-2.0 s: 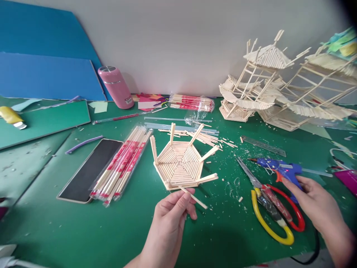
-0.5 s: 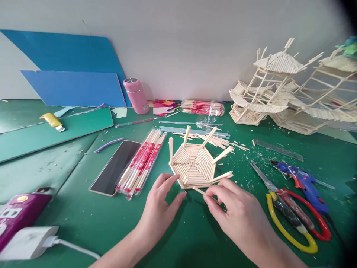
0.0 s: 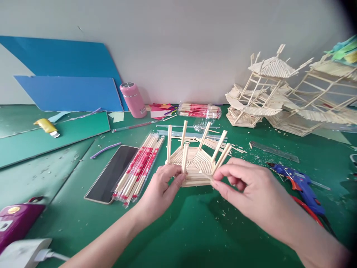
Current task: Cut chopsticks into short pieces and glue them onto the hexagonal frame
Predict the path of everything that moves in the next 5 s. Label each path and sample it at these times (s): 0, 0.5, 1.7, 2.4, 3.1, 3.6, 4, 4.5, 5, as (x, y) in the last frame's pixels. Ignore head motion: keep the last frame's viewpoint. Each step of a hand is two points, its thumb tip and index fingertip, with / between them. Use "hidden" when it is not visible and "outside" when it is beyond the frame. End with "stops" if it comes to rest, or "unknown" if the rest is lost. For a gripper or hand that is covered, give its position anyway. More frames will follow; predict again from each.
hexagonal chopstick frame with posts: (192, 164) (195, 171) (196, 166) (194, 165) (192, 165) (193, 166) (193, 167) stops
short chopstick piece: (210, 176) (198, 153) (196, 152) (199, 151) (197, 150) (197, 151) (198, 153) stops
left hand: (187, 175)/(192, 179) (186, 155)/(188, 164) (185, 150)/(191, 148) (184, 150)/(189, 149) (183, 148)/(188, 147) (185, 148)/(190, 149) (186, 150)/(190, 151) (185, 153)/(189, 155) (188, 152)/(192, 158)
right hand: (217, 182)/(218, 189) (207, 152)/(209, 160) (205, 147)/(212, 157) (206, 146)/(209, 155) (203, 148)/(213, 154) (204, 148)/(215, 154) (206, 149)/(217, 155) (206, 152)/(218, 157) (208, 151)/(215, 160)

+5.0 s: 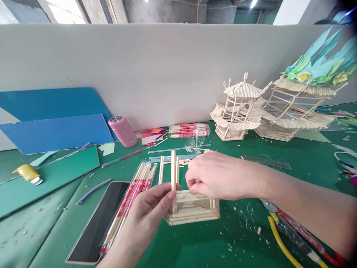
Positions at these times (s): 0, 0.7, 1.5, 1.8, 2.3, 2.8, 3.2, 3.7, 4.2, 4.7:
short chopstick piece: (190, 192) (190, 192) (191, 193) (193, 195) (195, 198) (195, 200) (195, 201) (195, 200) stops
left hand: (180, 190)/(185, 195) (180, 191)/(184, 200) (180, 192)/(184, 192) (180, 195)/(185, 194) (182, 199)/(187, 197) (182, 199)/(187, 199) (181, 202)/(189, 201) (180, 203)/(187, 198) (180, 200)/(183, 197) (181, 201)/(187, 195)
right hand: (199, 185)/(207, 195) (194, 184)/(204, 194) (197, 187)/(210, 196) (198, 175)/(205, 183) (219, 189)/(225, 215) (218, 194)/(223, 217) (218, 195)/(212, 209) (217, 196)/(206, 198) (218, 196)/(217, 214) (218, 195)/(213, 208)

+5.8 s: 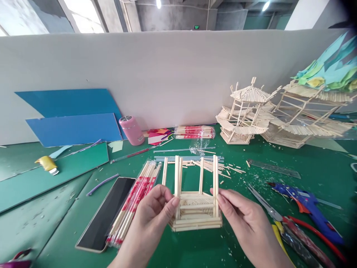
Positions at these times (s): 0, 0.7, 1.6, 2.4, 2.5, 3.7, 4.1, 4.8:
left hand: (179, 195)/(171, 209) (181, 192)/(176, 199) (181, 193)/(176, 200) stops
right hand: (219, 199)/(215, 210) (216, 205)/(216, 212) (216, 206)/(210, 204) (216, 206)/(211, 207) (217, 207)/(210, 205) (216, 201)/(206, 187) (217, 199)/(205, 186) (216, 195)/(203, 187)

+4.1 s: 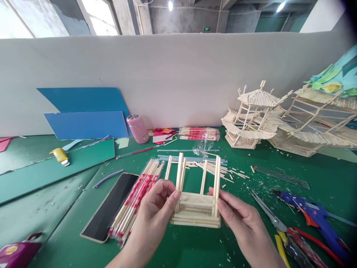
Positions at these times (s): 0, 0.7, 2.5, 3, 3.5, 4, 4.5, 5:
short chopstick piece: (197, 197) (197, 197) (198, 193) (197, 193) (197, 193) (197, 191) stops
left hand: (181, 188)/(178, 199) (181, 190)/(177, 201) (182, 188)/(178, 196) (181, 189)/(177, 194) (182, 189)/(178, 194) (172, 185)/(171, 190) (118, 193)/(110, 211) unknown

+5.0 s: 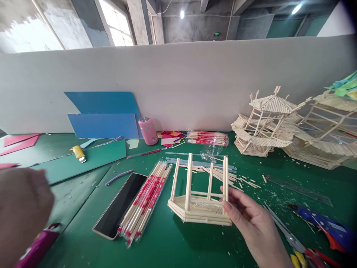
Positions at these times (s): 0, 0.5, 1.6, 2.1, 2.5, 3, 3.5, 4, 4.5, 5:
hexagonal chopstick frame with posts: (201, 203) (201, 205) (205, 206) (205, 207) (205, 207) (205, 207) (205, 207) (205, 208) (206, 210) (206, 206)
short chopstick piece: (207, 194) (207, 196) (208, 198) (208, 200) (208, 200) (209, 200) (208, 199) (208, 200) (208, 203) (209, 200)
right hand: (223, 206)/(218, 189) (223, 204)/(218, 192) (237, 183)/(218, 200) (231, 185)/(216, 204) (236, 185)/(221, 195) (305, 174)/(306, 164) (228, 202)/(227, 213) (227, 204)/(226, 218) (224, 208)/(226, 221) (226, 203)/(220, 206)

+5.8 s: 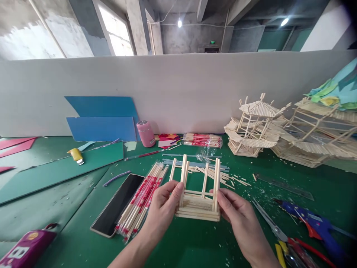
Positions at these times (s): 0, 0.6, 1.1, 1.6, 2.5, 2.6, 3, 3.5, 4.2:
hexagonal chopstick frame with posts: (196, 199) (196, 200) (196, 201) (196, 204) (194, 207) (194, 207) (193, 208) (194, 209) (198, 213)
short chopstick piece: (199, 193) (199, 194) (199, 195) (199, 197) (194, 205) (195, 205) (194, 206) (195, 208) (198, 215)
left hand: (184, 184)/(183, 202) (184, 185)/(182, 202) (184, 186)/(180, 204) (182, 189)/(181, 205) (179, 192)/(182, 205) (179, 192)/(182, 205) (177, 192)/(182, 205) (179, 193)/(180, 210) (179, 198)/(185, 213)
right hand: (217, 194)/(208, 191) (216, 194)/(209, 197) (215, 194)/(209, 199) (216, 199)/(208, 196) (210, 219)/(208, 213) (210, 219)/(208, 213) (210, 219)/(208, 214) (210, 218)/(207, 213) (214, 230)/(211, 222)

